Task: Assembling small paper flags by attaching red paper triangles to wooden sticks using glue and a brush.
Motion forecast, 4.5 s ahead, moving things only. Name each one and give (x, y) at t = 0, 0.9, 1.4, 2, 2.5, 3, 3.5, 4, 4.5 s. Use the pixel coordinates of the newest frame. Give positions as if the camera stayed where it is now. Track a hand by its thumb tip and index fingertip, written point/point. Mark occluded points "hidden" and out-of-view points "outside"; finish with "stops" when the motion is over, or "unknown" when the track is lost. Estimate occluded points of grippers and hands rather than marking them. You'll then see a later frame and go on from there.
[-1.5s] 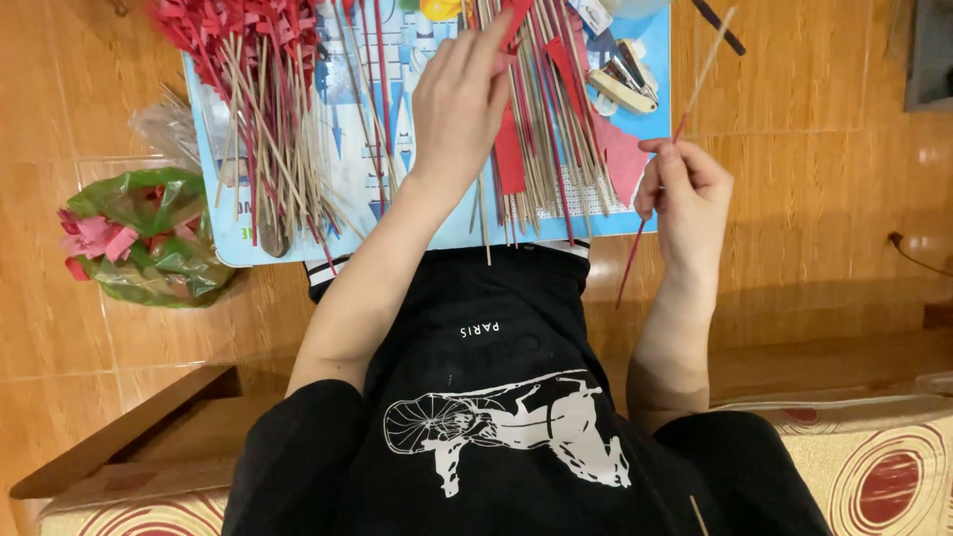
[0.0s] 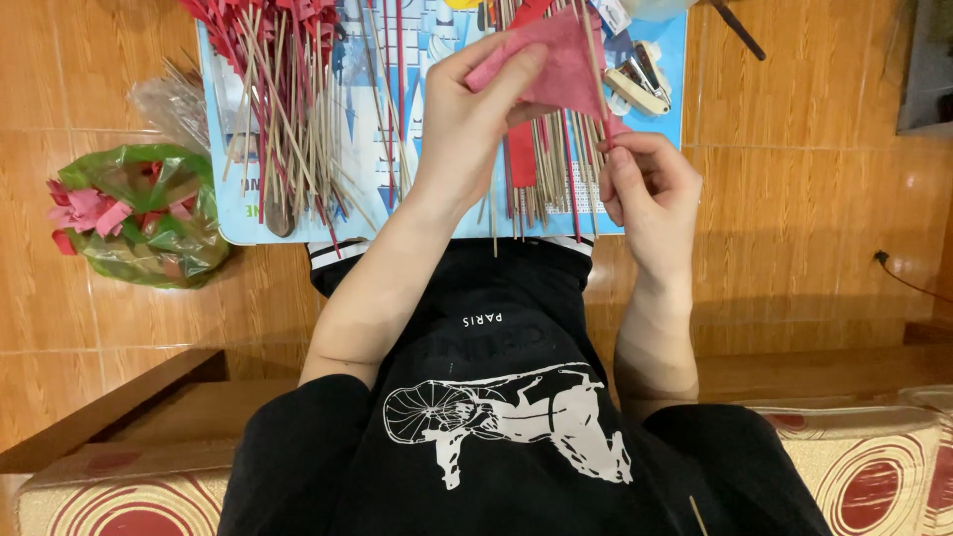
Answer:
red-dyed wooden stick: (608, 137) (604, 143) (603, 145) (605, 149) (607, 152) (631, 194) (656, 184) (659, 176) (668, 148)
pink-red paper triangle: (558, 67) (561, 82) (562, 91) (563, 97) (566, 105) (497, 189) (493, 199) (494, 207) (506, 190)
left hand: (532, 54)/(543, 30) (544, 67)/(565, 52) (542, 66)/(560, 70) (541, 80)/(561, 80) (551, 76)/(574, 57) (526, 111)/(513, 151) (517, 171)/(532, 154) (511, 179)/(521, 166) (522, 156)/(531, 143)
right hand: (617, 151)/(608, 149) (611, 152)/(603, 151) (610, 154)/(605, 153) (610, 158)/(606, 154) (612, 163)/(606, 134) (598, 190)/(581, 175) (592, 181)/(570, 164) (594, 181)/(566, 162) (555, 156)/(555, 142)

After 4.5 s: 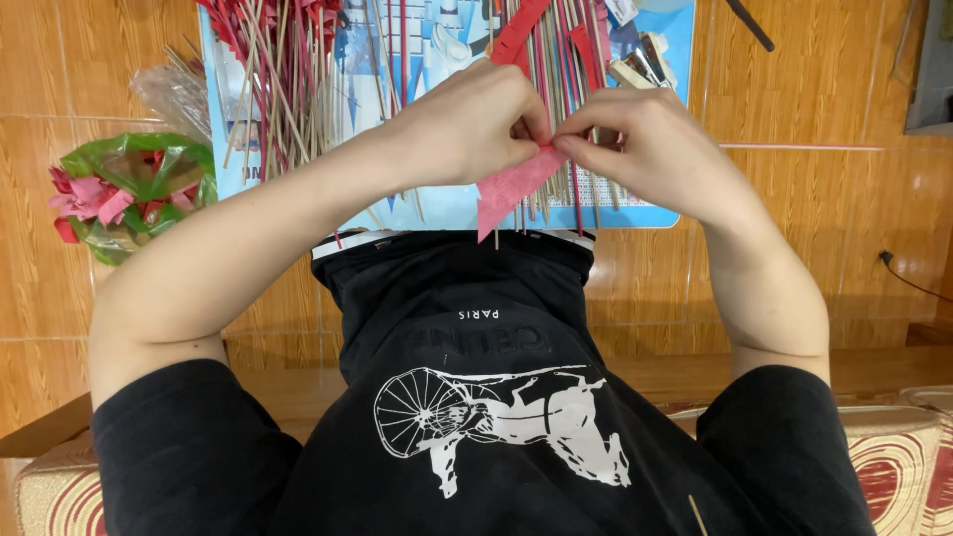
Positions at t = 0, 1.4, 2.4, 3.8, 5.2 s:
red-dyed wooden stick: (677, 144) (688, 137) (671, 133) (721, 137) (708, 116)
pink-red paper triangle: (511, 185) (539, 150) (536, 136) (546, 153) (522, 197)
left hand: (528, 150)/(537, 137) (527, 111)/(531, 111) (528, 106)/(537, 98) (551, 139)/(552, 122) (528, 170)/(528, 160)
right hand: (562, 151)/(562, 137) (604, 122)/(605, 108) (605, 116)/(613, 110) (587, 139)/(594, 125) (561, 166)/(571, 151)

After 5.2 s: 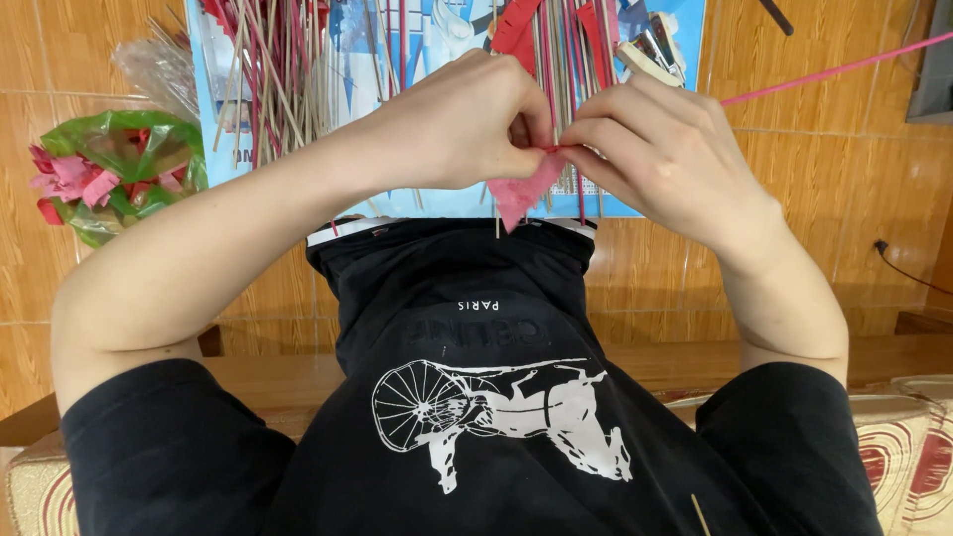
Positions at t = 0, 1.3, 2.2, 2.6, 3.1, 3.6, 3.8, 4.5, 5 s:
red-dyed wooden stick: (722, 103) (618, 143) (585, 157) (592, 152) (587, 131) (594, 124) (596, 122) (637, 157) (650, 144)
pink-red paper triangle: (524, 185) (551, 111) (547, 122) (542, 117) (534, 88) (524, 81) (523, 76) (519, 118) (516, 118)
left hand: (531, 156)/(531, 146) (547, 80)/(555, 75) (541, 83)/(547, 81) (539, 83)/(547, 74) (545, 55)/(545, 42) (522, 37)/(529, 14) (521, 33)/(528, 19) (527, 123)/(535, 101) (503, 105)/(508, 91)
right hand: (566, 152)/(578, 137) (595, 116)/(595, 120) (575, 133)/(577, 137) (569, 124)/(574, 126) (580, 107)/(575, 120) (585, 108)/(587, 114) (585, 105)/(589, 105) (569, 135)/(577, 125) (553, 126)/(556, 105)

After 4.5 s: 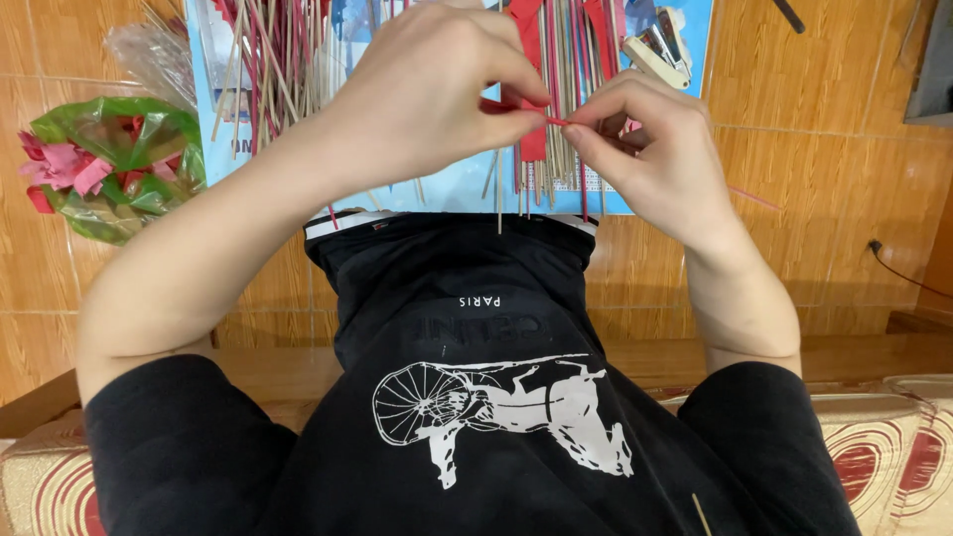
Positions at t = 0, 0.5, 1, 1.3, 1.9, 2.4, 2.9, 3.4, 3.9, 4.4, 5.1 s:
red-dyed wooden stick: (640, 152) (654, 138) (661, 136) (656, 130) (653, 125) (608, 60) (606, 40) (402, 46) (399, 58) stops
pink-red paper triangle: (521, 110) (518, 111) (515, 112) (512, 117) (520, 94) outside hidden hidden hidden hidden hidden
pink-red paper triangle: (633, 136) (633, 136) (633, 136) (633, 136) (633, 136) (633, 136) (633, 136) (633, 136) (642, 131) (648, 129) (638, 81)
left hand: (530, 116)/(538, 94) (504, 97)/(510, 83) (515, 100)/(499, 86) (511, 98)/(497, 80) (483, 48)/(485, 36) (594, 175)/(595, 139) (571, 163)/(581, 144) (408, 82)/(400, 59) (387, 56)/(358, 23) (523, 159)/(507, 161) (507, 106)/(488, 78)
right hand: (571, 129)/(579, 119) (555, 120)/(558, 97) (567, 111)/(575, 107) (576, 114)/(585, 107) (598, 102)/(605, 104) (626, 14)/(620, 18) (640, 34)/outside (646, 63)/(636, 41) (580, 83)/(579, 74) (652, 120)/(664, 109) (615, 110)/(615, 99)

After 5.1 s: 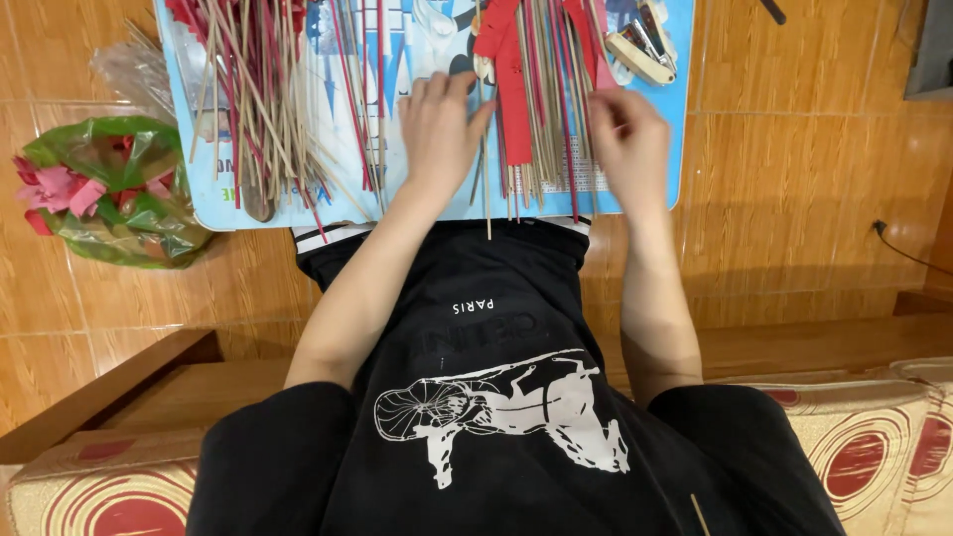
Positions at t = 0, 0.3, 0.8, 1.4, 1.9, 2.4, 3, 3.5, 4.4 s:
pink-red paper triangle: (605, 77) (601, 113) stops
plain wooden stick: (482, 104) (484, 106) (476, 101) (463, 117) (504, 133) (508, 129) (518, 118) (515, 128) (495, 97)
dark-handled glue brush: (773, 9) (773, 9) (773, 9) (773, 9) (773, 9) (773, 9) (773, 9) (773, 9) (812, 45)
left hand: (491, 105)/(470, 78) (497, 111)/(487, 65) (478, 96)/(474, 74) (467, 103)/(470, 78) (503, 128)/(511, 100) (513, 134)/(515, 104) (521, 58)/(526, 34) (520, 141)/(527, 129) (492, 125)/(498, 115)
right hand: (598, 104)/(598, 93) (518, 132)/(522, 115) (507, 141)/(510, 131) (525, 127)/(540, 131) (526, 93)/(521, 88) (529, 95)/(526, 90) (527, 111)/(526, 115) (620, 59)/(650, 16) (824, 69)/(827, 48)

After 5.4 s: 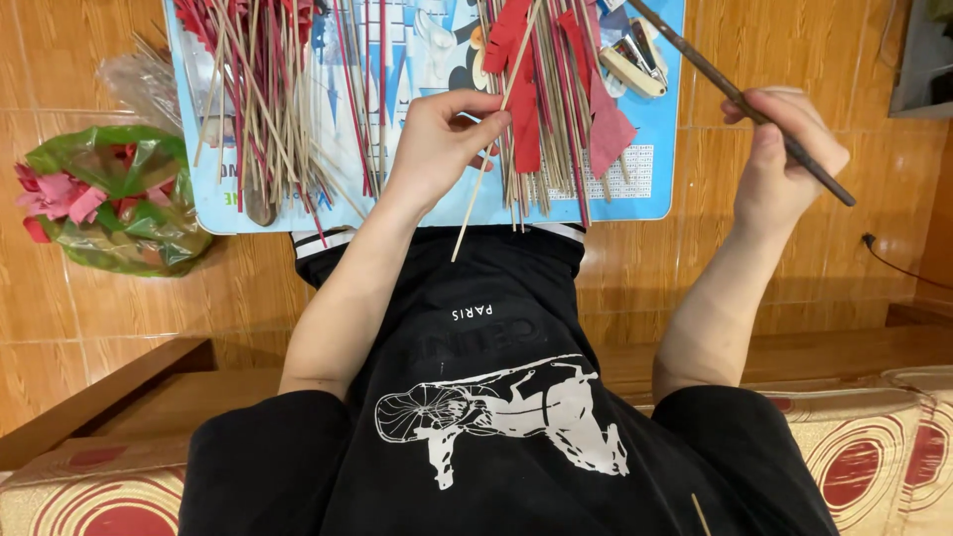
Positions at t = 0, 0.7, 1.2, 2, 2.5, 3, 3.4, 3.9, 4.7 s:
pink-red paper triangle: (609, 130) (609, 130) (609, 130) (619, 146) (624, 69) (550, 43) (549, 58) (543, 72) (533, 98)
plain wooden stick: (500, 116) (513, 120) (525, 127) (741, 160) (700, 151) (624, 128) (623, 128) (602, 132) (587, 134)
dark-handled glue brush: (725, 86) (751, 66) (839, 28) hidden hidden (745, 26) (745, 26) hidden hidden
left hand: (506, 118)/(507, 106) (515, 130)/(517, 121) (525, 141)/(526, 127) (615, 133)/(627, 104) (616, 58)/(610, 43) (527, 3)/(500, 38) (541, 17)/(522, 42) (551, 28)/(545, 20) (531, 47)/(539, 28)
right hand: (760, 126)/(752, 93) (766, 91)/(758, 52) outside (749, 153)/(726, 153) (690, 163)/(673, 162) (629, 155)/(613, 154) (629, 158)/(614, 161) (608, 155)/(604, 112) (577, 136)/(576, 107)

